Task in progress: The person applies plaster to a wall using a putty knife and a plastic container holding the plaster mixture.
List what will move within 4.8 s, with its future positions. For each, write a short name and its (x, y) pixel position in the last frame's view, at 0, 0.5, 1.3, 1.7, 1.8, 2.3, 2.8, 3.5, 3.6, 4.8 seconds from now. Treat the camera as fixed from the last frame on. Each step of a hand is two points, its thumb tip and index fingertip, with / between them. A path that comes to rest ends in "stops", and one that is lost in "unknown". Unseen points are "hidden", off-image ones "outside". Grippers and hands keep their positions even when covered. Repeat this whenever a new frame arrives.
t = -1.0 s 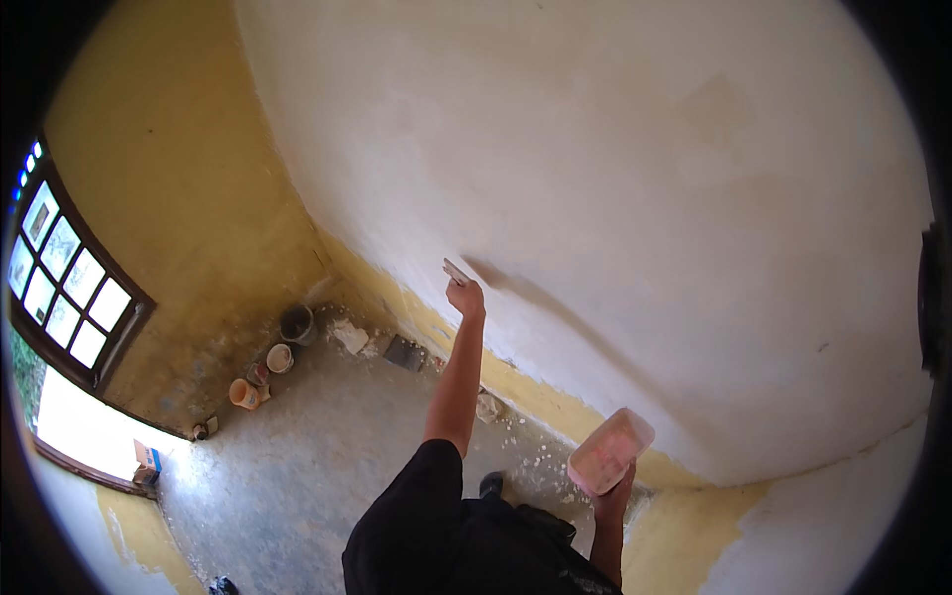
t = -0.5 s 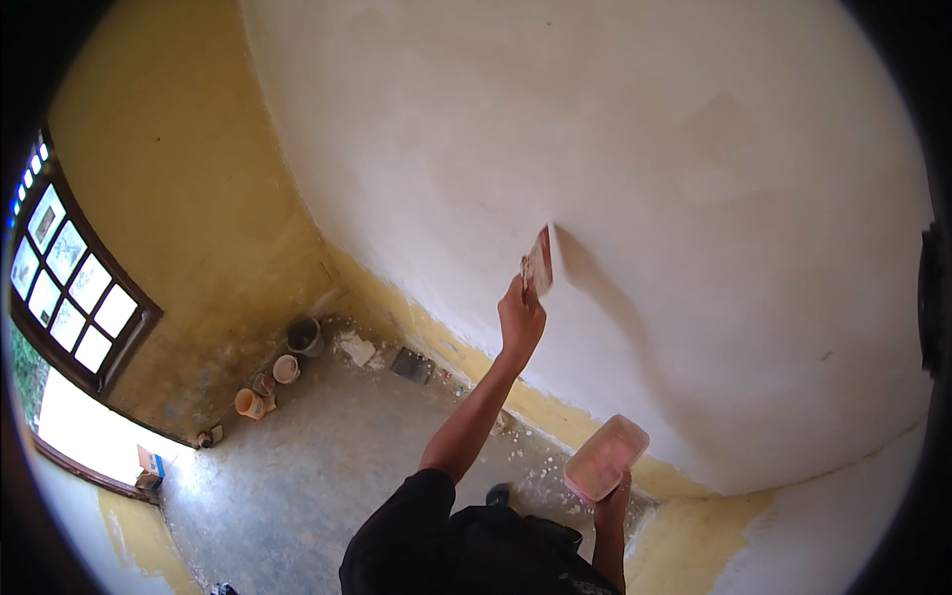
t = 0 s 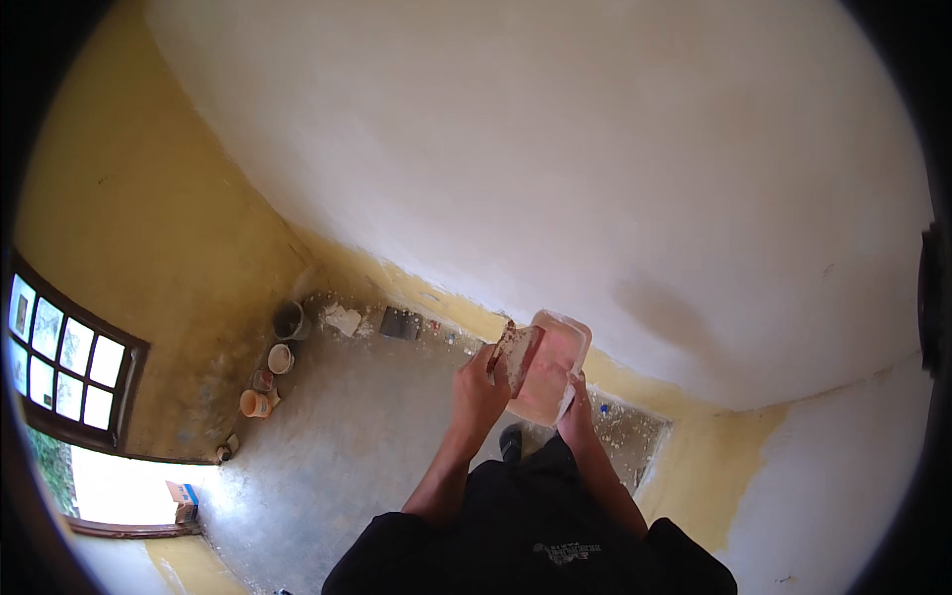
plaster-covered putty knife: (516, 356) (521, 336) (549, 338) (521, 326) (502, 321) (493, 318) (485, 289) (505, 301) (506, 300) (483, 306)
pink rectangular plastic container: (549, 367) (543, 351) (548, 330) (532, 327) (519, 331) (497, 325) (501, 321) stops
left hand: (501, 359)/(500, 353) (524, 354)/(520, 334) (536, 345)/(535, 330) (506, 327)/(510, 323) (488, 323)/(492, 315) (480, 336)/(485, 320) (473, 312)/(477, 300) (494, 306)/(499, 297) (493, 306)/(498, 298) (465, 307)/(473, 302)
right hand: (575, 374)/(565, 361) (569, 359)/(550, 343) (579, 332)/(559, 320) (562, 327)/(546, 317) (549, 334)/(532, 321) (521, 336)/(516, 326) (529, 326)/(517, 314) (533, 323)/(523, 306) (534, 322)/(524, 305) (536, 322)/(533, 307)

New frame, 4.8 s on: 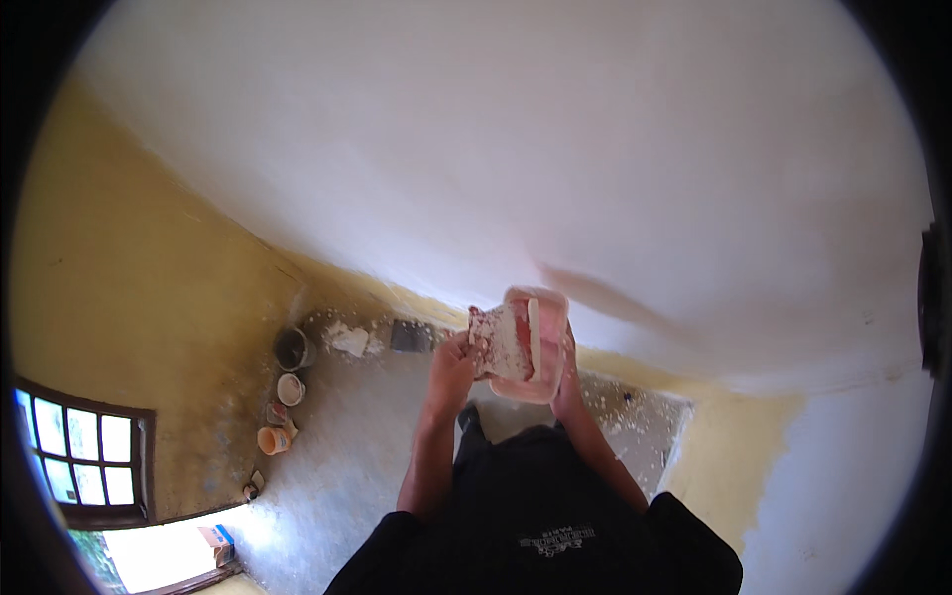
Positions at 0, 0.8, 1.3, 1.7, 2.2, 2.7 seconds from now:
plaster-covered putty knife: (504, 339) (227, 9) (349, 64) (198, 55) outside (232, 24)
left hand: (485, 344)/(492, 335) (234, 53)/(220, 26) (331, 115)/(333, 70) (205, 68)/(211, 69) outside (268, 68)/(247, 40)

